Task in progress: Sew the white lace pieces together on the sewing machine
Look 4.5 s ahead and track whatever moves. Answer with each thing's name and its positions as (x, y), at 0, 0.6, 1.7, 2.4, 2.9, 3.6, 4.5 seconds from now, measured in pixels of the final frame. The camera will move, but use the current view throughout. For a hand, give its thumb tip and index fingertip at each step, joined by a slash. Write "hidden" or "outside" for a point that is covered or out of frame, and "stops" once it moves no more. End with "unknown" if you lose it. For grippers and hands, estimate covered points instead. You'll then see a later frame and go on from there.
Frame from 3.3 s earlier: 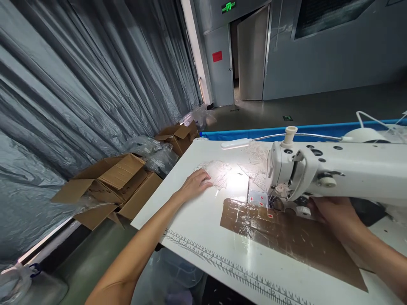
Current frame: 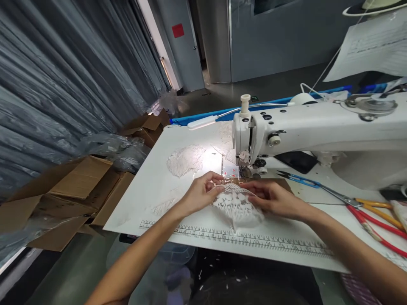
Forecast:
white lace piece: (235, 205) (225, 195) (225, 195) (225, 195) (225, 195) (211, 184) (211, 189)
white lace piece: hidden (186, 161) (187, 217) (228, 194) (211, 210) (204, 223) (204, 223)
left hand: (226, 188)/(224, 182) (201, 168)/(203, 165) (180, 194)/(177, 200) (216, 185)/(211, 182) (198, 201)/(201, 194) (194, 185)/(197, 183) (192, 184)/(194, 180)
right hand: (246, 198)/(237, 190) (256, 181)/(250, 179) (203, 202)/(196, 187) (243, 186)/(240, 186) (240, 198)/(234, 190) (222, 186)/(211, 182) (226, 185)/(217, 183)

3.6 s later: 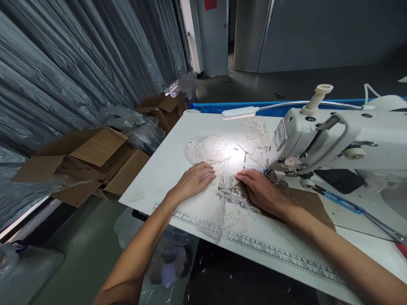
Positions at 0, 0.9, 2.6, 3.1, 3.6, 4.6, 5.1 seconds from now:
white lace piece: (231, 181) (231, 187) (235, 183) (235, 183) (235, 183) (235, 183) (244, 186)
white lace piece: (221, 220) (221, 220) (228, 218) (230, 197) (230, 197) (214, 152) hidden
left hand: (215, 179)/(217, 177) (211, 177)/(214, 174) (225, 202)/(211, 203) (223, 185)/(208, 184) (222, 187)/(213, 182) (208, 178)/(214, 172) (229, 193)/(248, 181)
right hand: (245, 186)/(232, 179) (250, 187)/(239, 182) (252, 203)/(237, 181) (247, 187)/(241, 185) (252, 187)/(240, 182) (283, 264)/(263, 245) outside

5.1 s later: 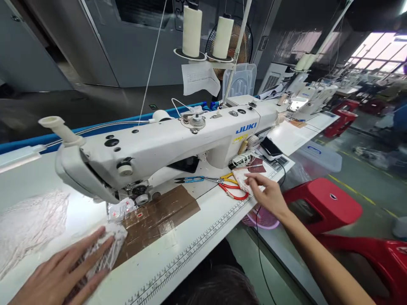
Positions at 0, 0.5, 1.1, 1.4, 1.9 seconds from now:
white lace piece: (107, 247) (87, 265) outside stops
white lace piece: (243, 179) (247, 184) outside outside outside
right hand: (248, 181)/(242, 180) (252, 178)/(254, 184) (146, 289)/(157, 285) (153, 271)/(154, 259) (126, 278)/(132, 277)

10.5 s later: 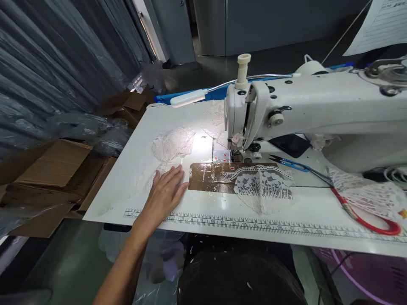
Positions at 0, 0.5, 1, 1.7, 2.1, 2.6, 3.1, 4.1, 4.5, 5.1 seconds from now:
white lace piece: (263, 189) (261, 187) (231, 216) (217, 178) (218, 172) (209, 173) (211, 171) stops
left hand: (189, 186)/(189, 174) (236, 182)/(233, 186) (224, 205)/(230, 189) (211, 155)/(212, 151) (228, 176)/(228, 163) (229, 177)/(232, 172) (226, 174)/(227, 176) (227, 174)/(230, 175) (226, 174)/(230, 174) (226, 172)/(227, 170)

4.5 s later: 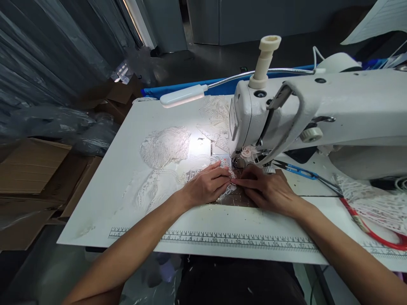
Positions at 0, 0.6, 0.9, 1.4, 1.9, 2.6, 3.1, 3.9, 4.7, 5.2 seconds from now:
white lace piece: (211, 180) (211, 178) (213, 176) (216, 179) (216, 178) (216, 175) (215, 175) (215, 167) (216, 166) (218, 163)
left hand: (229, 185)/(233, 184) (229, 183)/(229, 179) (229, 184)/(232, 175) (230, 180)/(233, 173) (229, 178)/(233, 171) (229, 178)/(235, 172) (229, 177)/(235, 172) (231, 171)/(232, 165) (232, 177)/(233, 176) (233, 175)/(233, 174)
right hand: (247, 187)/(232, 182) (244, 190)/(231, 182) (244, 189)/(232, 182) (245, 188)/(232, 181) (244, 190)/(231, 182) (244, 188)/(231, 181) (244, 188)/(232, 181) (249, 179)/(241, 170) (259, 173)/(253, 169) (261, 173)/(252, 168)

